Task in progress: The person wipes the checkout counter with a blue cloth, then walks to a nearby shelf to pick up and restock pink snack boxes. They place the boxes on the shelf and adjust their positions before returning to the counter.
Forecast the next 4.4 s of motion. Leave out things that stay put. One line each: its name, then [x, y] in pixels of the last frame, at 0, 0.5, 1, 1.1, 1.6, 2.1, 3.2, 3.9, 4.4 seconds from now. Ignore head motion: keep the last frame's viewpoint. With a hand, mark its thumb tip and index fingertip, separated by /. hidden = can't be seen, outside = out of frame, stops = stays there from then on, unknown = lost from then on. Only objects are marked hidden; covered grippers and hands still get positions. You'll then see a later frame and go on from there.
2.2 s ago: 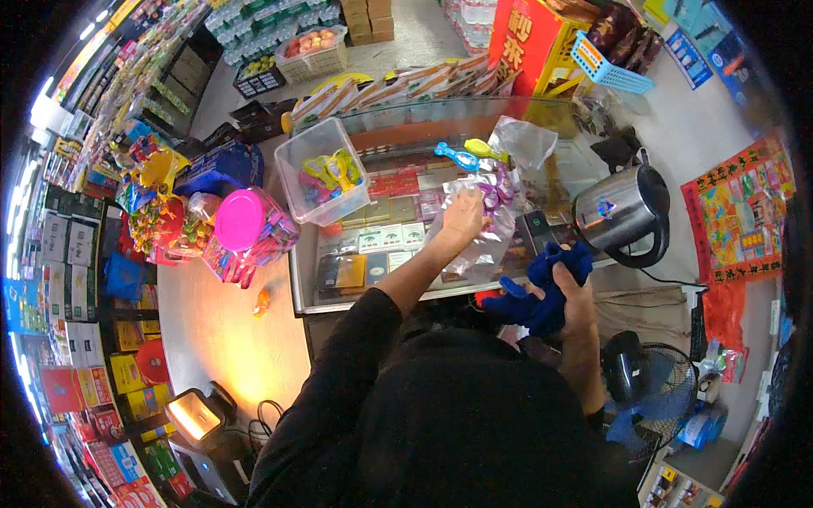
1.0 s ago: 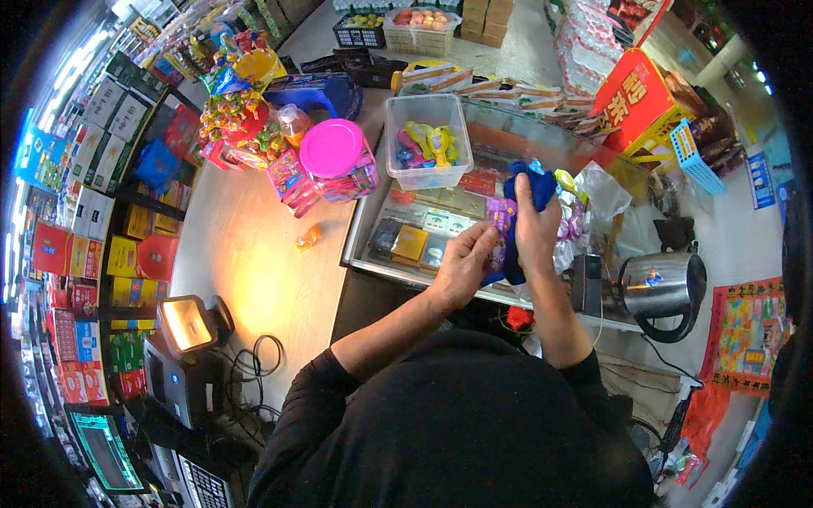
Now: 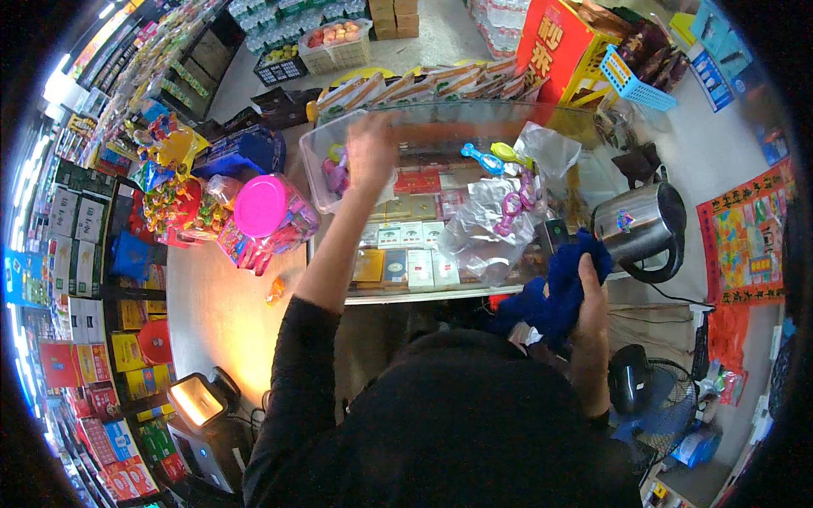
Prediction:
blue cloth: [556, 290] [552, 298] [474, 211] [474, 211] [448, 232] [486, 241] [552, 286] [546, 281] [442, 230]
blue toy candy: [483, 159] [490, 164] [465, 216] [457, 233] [422, 247] [434, 219] [326, 171] stops
purple toy candy: [508, 212] [508, 212] [508, 212] [508, 212] [508, 212] [508, 212] [508, 212] [496, 185] [468, 189]
left hand: [393, 134]/[395, 119] [476, 166]/[482, 153] [471, 239]/[477, 219] [451, 251]/[461, 226] [394, 237]/[424, 233] [430, 241]/[423, 227] [395, 153]/[398, 133] [503, 196]/[485, 174] [425, 197]/[460, 192]
right hand: [583, 252]/[565, 252] [572, 265]/[566, 255] [464, 214]/[473, 193] [457, 202]/[470, 190] [433, 209]/[432, 208] [493, 199]/[500, 185] [556, 260]/[549, 253] [546, 258]/[539, 253] [434, 236]/[439, 213]

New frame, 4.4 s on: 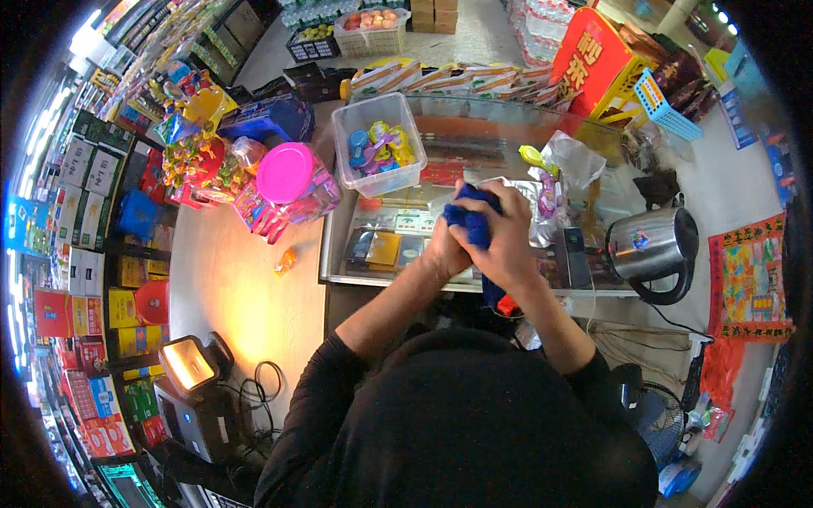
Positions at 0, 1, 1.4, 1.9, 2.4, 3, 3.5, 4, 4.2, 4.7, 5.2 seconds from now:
blue cloth: [473, 218] [481, 258] [515, 250] [567, 289] [579, 294] [520, 213] [470, 199] [486, 243] [493, 270] [558, 281] [570, 291]
purple toy candy: [499, 185] [427, 187] [473, 222] [385, 143] [385, 143] [385, 143] [385, 143] [385, 143] hidden hidden hidden
yellow toy candy: [536, 159] [536, 159] [536, 159] [536, 159] [516, 168] [475, 189] [436, 183] [471, 186] [402, 116] [391, 130] [391, 130]
left hand: [458, 185]/[492, 186] [411, 161]/[434, 181] [461, 207]/[465, 210] [455, 122]/[455, 110] [526, 171]/[529, 162] [482, 182]/[505, 180] [444, 186]/[466, 189] [468, 183]/[496, 185] [405, 117]/[425, 126] [538, 203]/[549, 198] [539, 199]/[546, 186]
right hand: [463, 223]/[473, 201] [473, 228]/[476, 222] [522, 216]/[526, 221] [581, 258]/[580, 244] [596, 266]/[591, 265] [509, 202]/[529, 187] [461, 200]/[476, 178] [489, 214]/[485, 213] [508, 232]/[502, 230] [563, 256]/[554, 252] [579, 264]/[571, 260]

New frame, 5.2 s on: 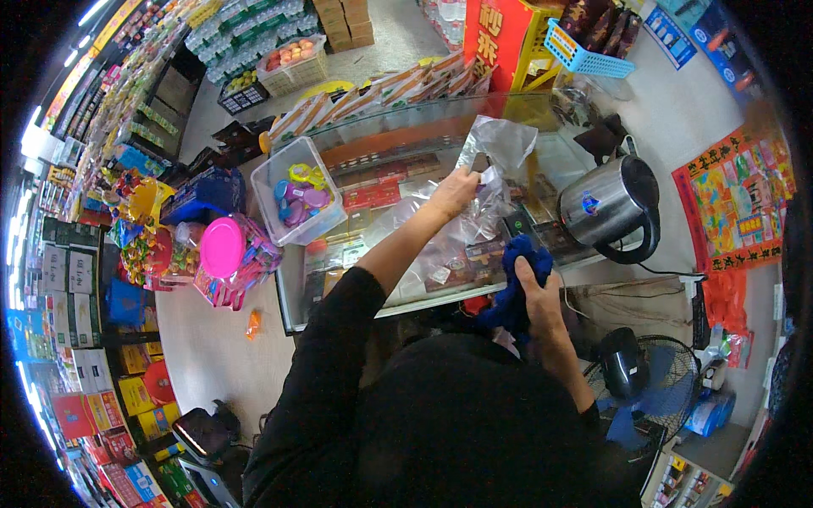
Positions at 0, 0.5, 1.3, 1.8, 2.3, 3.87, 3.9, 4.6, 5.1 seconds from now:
blue cloth: [518, 286] [410, 246] [384, 271] [428, 299] [520, 299] [526, 238] [512, 235] [424, 128] [403, 166]
purple toy candy: [476, 188] [441, 213] [342, 284] [288, 204] [314, 199] stops
clear plastic bag: [445, 229] [445, 229] [445, 229] [445, 229] [450, 219] [528, 159] stops
left hand: [476, 192]/[480, 177] [397, 236]/[420, 229] [342, 268]/[337, 254] [290, 193]/[287, 191] [453, 249]/[465, 199] [470, 270]/[478, 245] [458, 248]/[463, 227] [324, 291]/[320, 267] [336, 331]/[335, 317]
right hand: [519, 256]/[512, 253] [401, 255]/[401, 223] [364, 233]/[360, 242] [426, 257]/[416, 257] [547, 259]/[520, 265] [551, 174]/[514, 178] [541, 172]/[505, 176] [414, 126]/[415, 93] [393, 187]/[386, 165]

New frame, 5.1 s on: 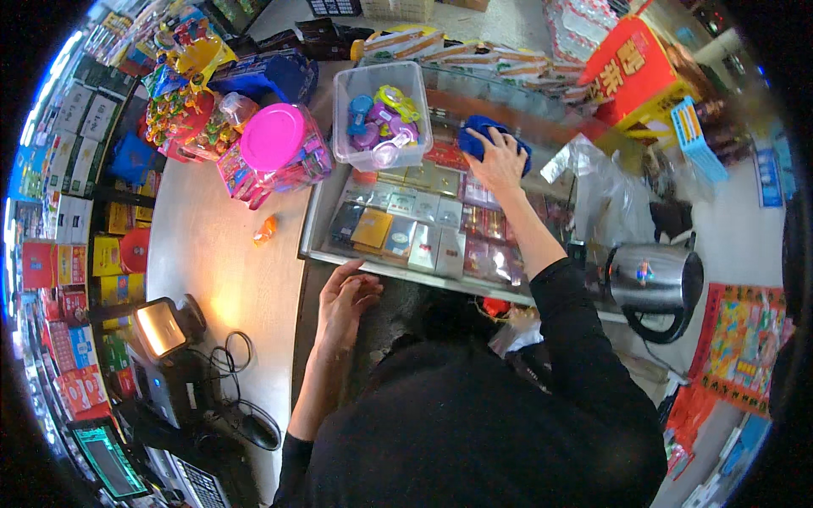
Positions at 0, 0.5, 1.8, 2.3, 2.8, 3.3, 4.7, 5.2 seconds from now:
blue cloth: [489, 140] [411, 267] [360, 223] [389, 294] [271, 293] [295, 295] [440, 299] [436, 289]
clear plastic tub: [382, 117] [382, 117] [382, 117] [382, 117] [382, 117] [382, 117] [388, 114] [400, 124]
small orange toy candy: [266, 230] [266, 230] [266, 230] [278, 227] [250, 348] [245, 395] hidden hidden
left hand: [357, 278]/[360, 262] [304, 303]/[306, 289] [277, 336]/[281, 325] [285, 230]/[282, 215] [230, 345]/[240, 329] [240, 392]/[238, 380] [352, 117]/[334, 107] [368, 147]/[354, 140]
right hand: [469, 154]/[473, 130] [409, 272]/[392, 253] [370, 244]/[357, 220] [395, 301]/[379, 277] [278, 297]/[256, 284] [309, 303]/[288, 301] [435, 294]/[440, 277] [432, 287]/[434, 271]

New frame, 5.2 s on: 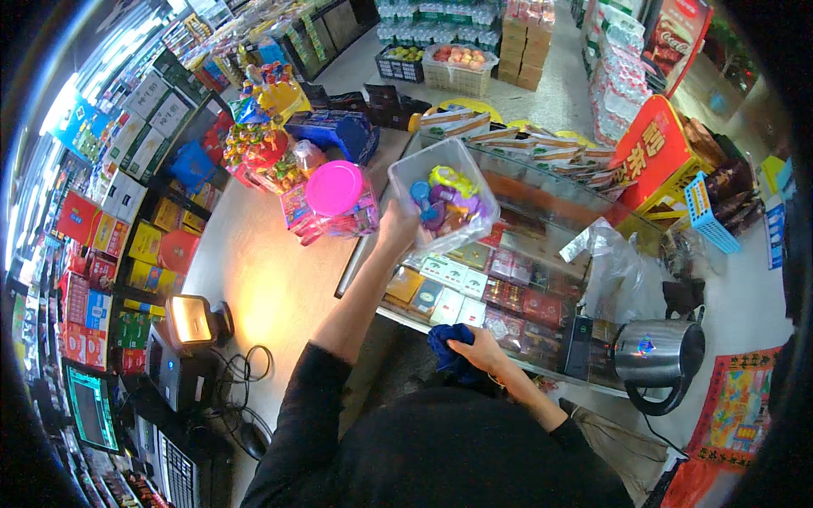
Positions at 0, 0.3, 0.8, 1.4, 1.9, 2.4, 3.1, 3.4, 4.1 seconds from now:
blue cloth: [451, 348] [454, 347] [457, 347] [462, 342] [471, 337] [480, 334] [478, 332] [460, 267] [436, 278]
clear plastic tub: [443, 197] [452, 193] [429, 160] [420, 155] stops
stack of pink snack boxes: [301, 213] [301, 213] [301, 213] [301, 213] [313, 208] [321, 204] [321, 206] [324, 205] [302, 212]
left hand: [413, 212]/[402, 204] [416, 207]/[411, 195] [396, 160]/[393, 150] [335, 185]/[339, 168] [319, 229]/[286, 211] [327, 226]/[296, 197] [302, 191]/[303, 201] [308, 187]/[310, 194] [326, 130]/[337, 114]
right hand: [448, 345]/[452, 332] [451, 336]/[453, 327] [454, 334]/[453, 330] [463, 329]/[460, 331] [472, 323]/[468, 319] [482, 318]/[481, 319] [476, 316]/[479, 313] [458, 254]/[472, 243] [437, 293]/[436, 264]

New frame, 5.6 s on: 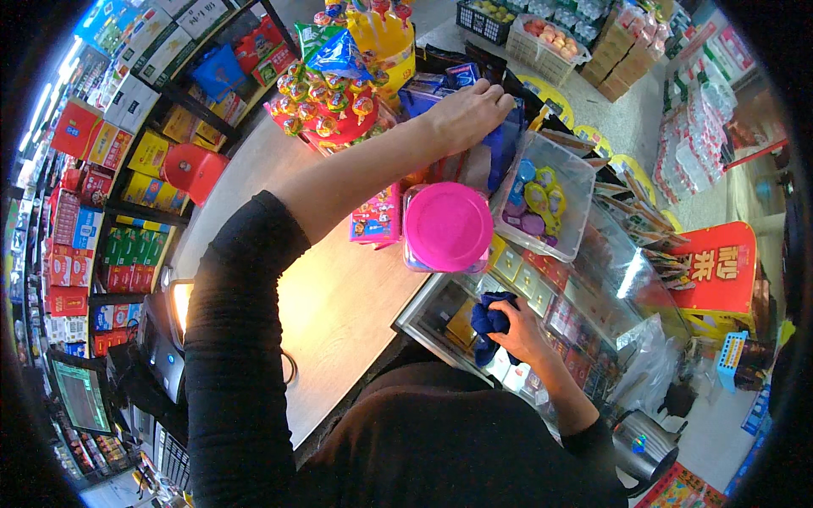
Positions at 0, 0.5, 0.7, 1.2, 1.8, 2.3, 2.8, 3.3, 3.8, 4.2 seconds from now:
blue cloth: [492, 324] [492, 325] [492, 323] [492, 322] [492, 314] [496, 326] [508, 328] stops
stack of pink snack boxes: [376, 215] [376, 215] [376, 215] [376, 215] [384, 204] [375, 196] [373, 198] [366, 210] [359, 202] [337, 225]
blue display box: [460, 112] [454, 80] [453, 90] [442, 112] [457, 114] stops
left hand: [479, 126]/[501, 107] [493, 96]/[517, 79] [487, 114]/[509, 97] [473, 136]/[499, 115] [371, 215]/[348, 200] [373, 195]/[376, 197] [366, 195]/[372, 198] [371, 202]/[373, 199] [356, 201]/[370, 206] [329, 224]/[336, 225]
right hand: [491, 337]/[493, 308] [490, 335]/[493, 306] [489, 334]/[493, 306] [489, 329]/[493, 303] [487, 322]/[493, 296] [474, 345]/[488, 315] [398, 277]/[421, 252] [358, 264]/[387, 220] [362, 195]/[400, 175] [348, 207]/[388, 182]

